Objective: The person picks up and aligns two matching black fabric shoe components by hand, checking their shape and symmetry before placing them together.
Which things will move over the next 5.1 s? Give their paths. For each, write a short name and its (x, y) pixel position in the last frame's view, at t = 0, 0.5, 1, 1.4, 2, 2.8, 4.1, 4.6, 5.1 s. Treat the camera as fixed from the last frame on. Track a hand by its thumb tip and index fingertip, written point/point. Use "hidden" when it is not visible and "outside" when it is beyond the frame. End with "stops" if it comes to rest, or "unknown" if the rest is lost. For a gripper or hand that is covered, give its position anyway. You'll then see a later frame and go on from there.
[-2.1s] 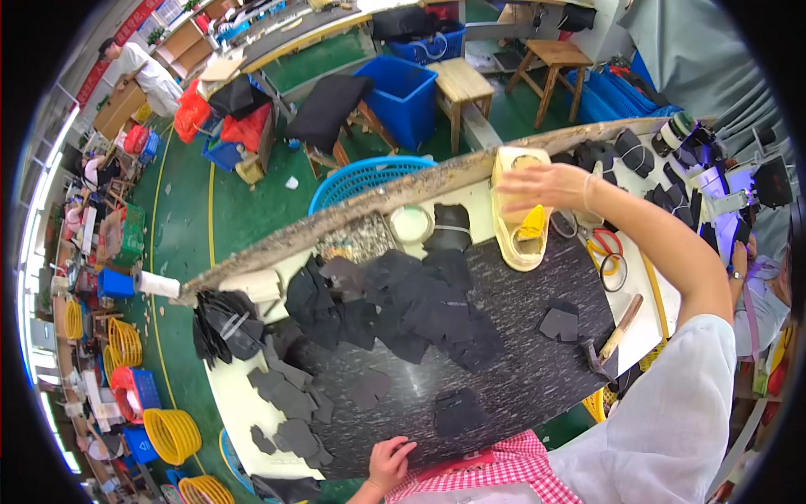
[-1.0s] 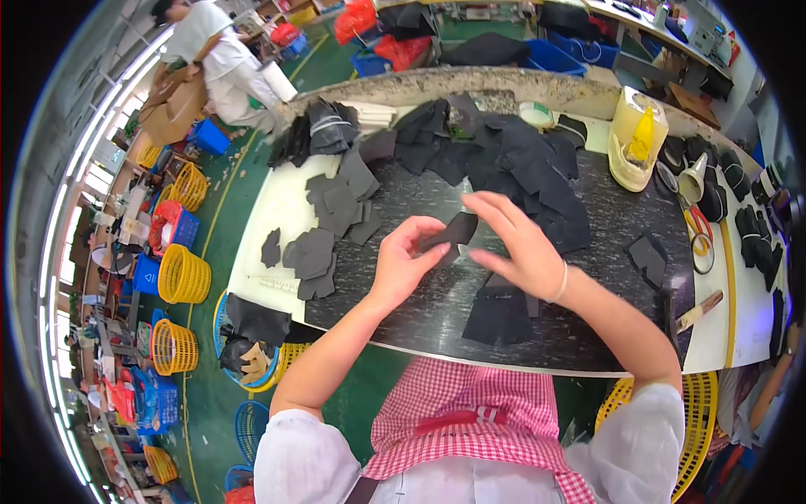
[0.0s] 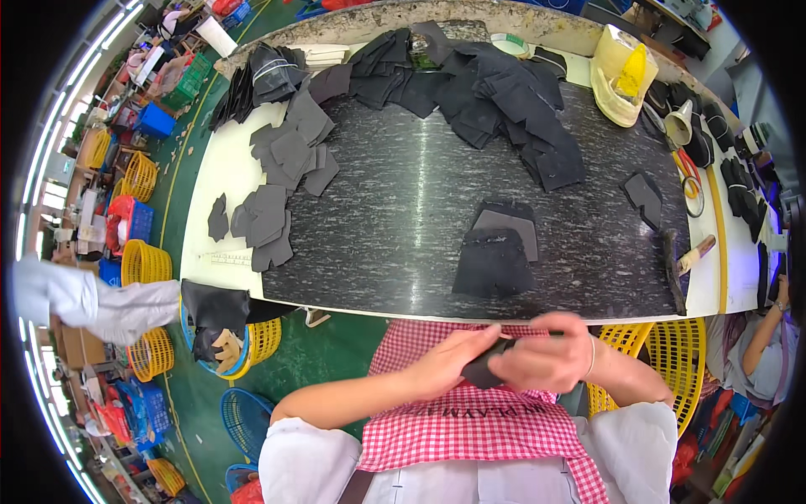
grey notched shoe piece: (487, 365) (501, 287) (492, 268) (495, 264) (565, 224) (639, 176) stops
grey notched shoe piece: hidden (440, 311) (453, 285) (418, 309) (457, 270) (487, 277) (510, 272) hidden hidden
black fabric shoe piece: (492, 265) (492, 265) (492, 265) (483, 249) hidden hidden hidden hidden hidden
paired grey and black shoe pieces: (509, 222) (509, 222) (509, 222) (500, 199) hidden hidden hidden hidden hidden
black fabric shoe piece: hidden hidden hidden hidden hidden hidden (578, 92) (508, 240) (508, 240)
pile of black fabric pieces: (390, 73) (390, 73) (390, 73) (390, 73) (390, 73) (390, 73) (390, 73) (404, 66) (422, 62)
left hand: (497, 340)/(521, 368) (467, 306)/(438, 303) (466, 281)/(456, 274) (435, 308)/(431, 297) (468, 272)/(470, 259) (499, 287)/(500, 278) (508, 136)/(505, 78) (404, 82)/(375, 46) (431, 101)/(384, 48)
right hand: (510, 369)/(499, 353) (526, 275)/(528, 255) (513, 265)/(518, 261) (505, 303)/(514, 232) (590, 176)/(602, 139) (539, 294)/(541, 228) (587, 116)/(580, 104) (467, 134)/(452, 97) (465, 83)/(456, 68)

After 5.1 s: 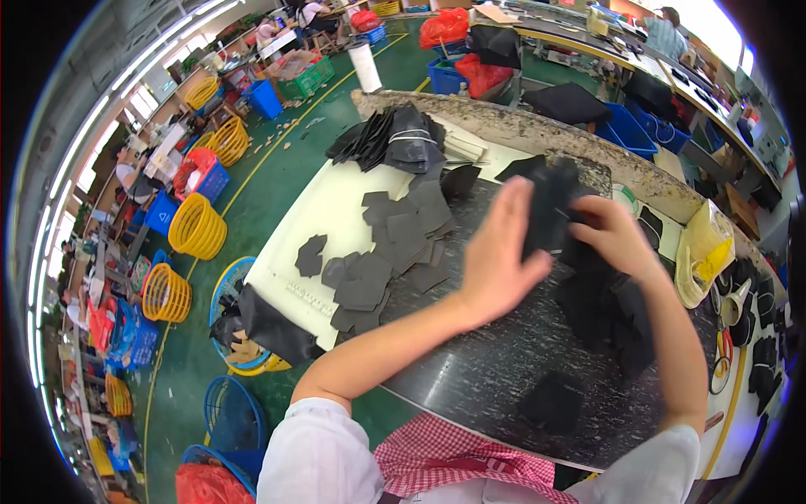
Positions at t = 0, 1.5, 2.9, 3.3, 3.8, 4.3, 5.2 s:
grey notched shoe piece: (311, 256) (359, 265) (550, 419) (548, 406) (549, 406) (549, 406) hidden
pile of black fabric pieces: (550, 208) (594, 278) stops
pile of grey shoe pieces: (393, 246) (458, 262) (471, 254) stops
left hand: (545, 251)/(526, 183) (354, 285)/(354, 256) (526, 415)/(504, 415) (531, 409)/(520, 407) (544, 328)/(540, 343) (552, 328)/(558, 327) (570, 320)/(570, 324)
right hand: (574, 236)/(571, 215) (432, 297)/(426, 274) (559, 419)/(570, 402) (551, 408)/(563, 394) (587, 282)/(590, 265) (574, 313)/(577, 296) (603, 349)/(610, 324)

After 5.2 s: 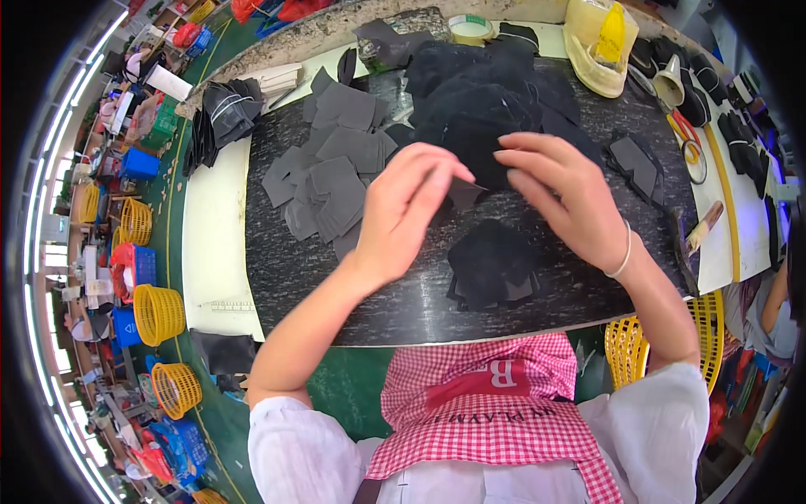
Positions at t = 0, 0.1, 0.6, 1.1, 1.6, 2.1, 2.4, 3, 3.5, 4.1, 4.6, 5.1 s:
grey notched shoe piece: (463, 195) (453, 233) (494, 269) (506, 266) hidden hidden hidden hidden hidden hidden hidden hidden
grey notched shoe piece: hidden hidden hidden hidden hidden hidden hidden hidden (473, 394) (488, 323) (506, 348) (518, 320)
pile of grey shoe pieces: (327, 164) (327, 164) (327, 164) (327, 164) (327, 164) (335, 191) (348, 167) (360, 185) (343, 174) stops
left hand: (445, 172)/(460, 177) (418, 219)/(452, 214) (478, 287)/(471, 247) (479, 287)/(487, 270) (458, 393)/(472, 375) (328, 227)/(291, 158) (332, 224)/(302, 154) (304, 193)/(316, 189) (323, 198)/(317, 188) (472, 334)/(476, 284) (482, 367)/(485, 365) (486, 348)/(459, 347)
right hand: (519, 184)/(507, 151) (502, 245)/(490, 178) (518, 268)/(503, 236) (541, 270)/(526, 244) (421, 232)/(414, 212) (323, 168)/(323, 165) (321, 179)/(318, 167) (334, 205)/(333, 194) (438, 378)/(425, 372) (519, 322)/(514, 310) (512, 325)/(497, 295) (538, 299)/(523, 293)

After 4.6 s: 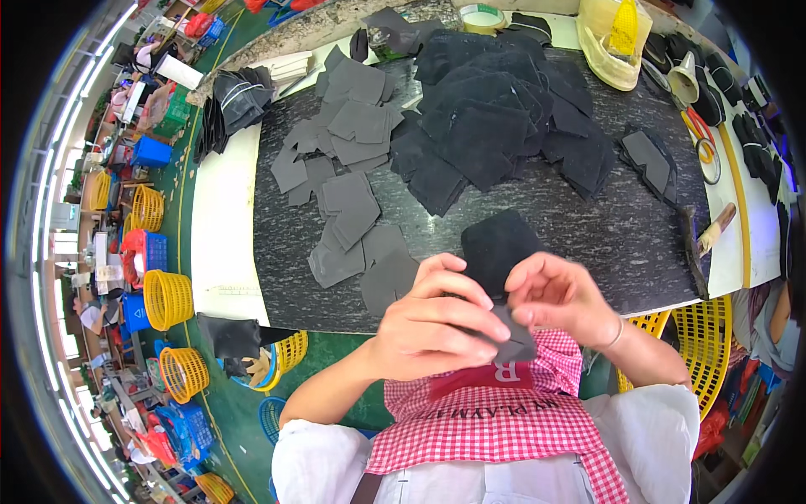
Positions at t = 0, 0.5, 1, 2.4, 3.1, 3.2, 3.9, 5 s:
grey notched shoe piece: (510, 338) (524, 311) (513, 260) (664, 152) stops
grey notched shoe piece: hidden (453, 349) (466, 283) (450, 224) (513, 274) (516, 276) (524, 263) hidden
left hand: (484, 356)/(486, 353) (490, 337)/(463, 334) (479, 282)/(488, 260) (471, 218)/(459, 206) (498, 260)/(500, 221) (495, 270)/(497, 227) (499, 243)/(501, 211) (363, 270)/(372, 229)
right hand: (517, 314)/(503, 283) (545, 289)/(530, 281) (523, 235)/(520, 215) (525, 173)/(496, 153) (537, 259)/(534, 224) (539, 263)/(532, 233) (506, 146)/(496, 127) (455, 261)/(450, 246)

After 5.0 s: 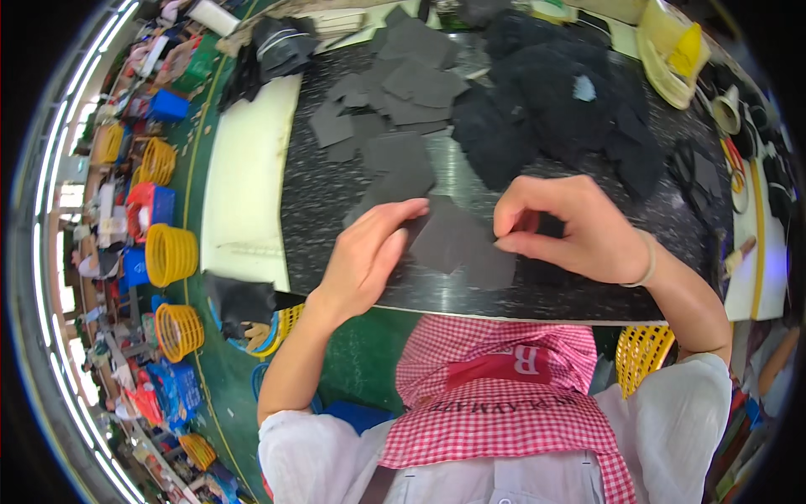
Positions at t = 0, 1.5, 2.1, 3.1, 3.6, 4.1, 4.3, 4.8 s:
grey notched shoe piece: (451, 237) (547, 254) hidden hidden hidden hidden hidden hidden
black shoe piece with pale mark: (579, 98) (570, 202) (547, 199) (547, 199) (547, 199) (547, 199) hidden hidden
grey notched shoe piece: hidden hidden hidden (551, 231) (547, 236) (713, 177) hidden hidden
left hand: (405, 240)/(420, 198) (537, 167)/(555, 128) (396, 192)/(389, 126) (526, 252)/(525, 183) (525, 255)/(533, 233) (481, 245)/(474, 242) (479, 218)/(475, 216) (524, 204)/(541, 138)
right hand: (510, 244)/(509, 228) (602, 248)/(599, 221) (415, 161)/(405, 143) (572, 236)/(563, 197) (589, 225)/(589, 214) (540, 345)/(520, 298) (696, 188)/(702, 145) (571, 134)/(565, 110)

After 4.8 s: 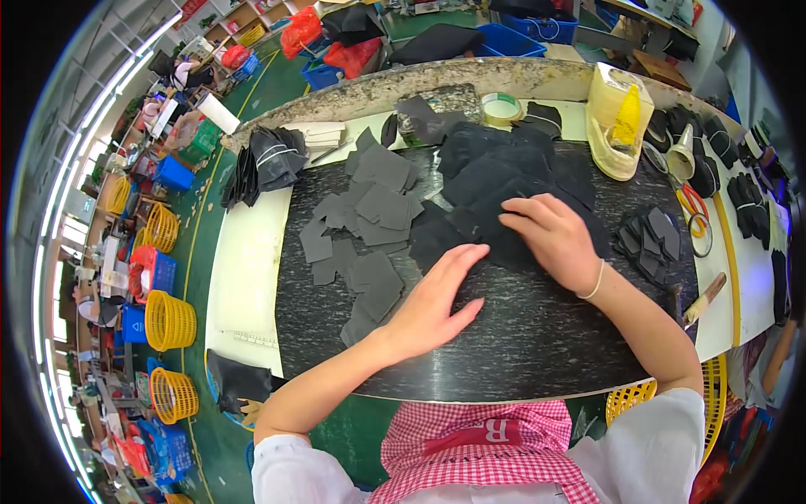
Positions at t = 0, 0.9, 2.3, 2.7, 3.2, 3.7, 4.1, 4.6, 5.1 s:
black fabric shoe piece: (506, 242) (516, 335) (496, 347) stops
grey notched shoe piece: hidden hidden hidden hidden (323, 209) (443, 301) (488, 328) (518, 320) (501, 360)
grey notched shoe piece: hidden hidden hidden hidden hidden hidden hidden (414, 285) (453, 360)
left hand: (477, 305)/(486, 247) (462, 252)/(470, 223) (394, 225)/(397, 207) (402, 230)/(399, 225) (278, 199)/(281, 193) (430, 297)/(450, 259) (476, 367)/(472, 285) (375, 296)/(379, 284) (479, 364)/(488, 310)
right hand: (516, 236)/(507, 217) (527, 342)/(541, 310) (420, 239)/(419, 230) (423, 238)/(421, 231) (403, 221)/(398, 208) (455, 295)/(450, 289) (481, 351)/(489, 341) (541, 344)/(550, 345) (527, 366)/(523, 356)

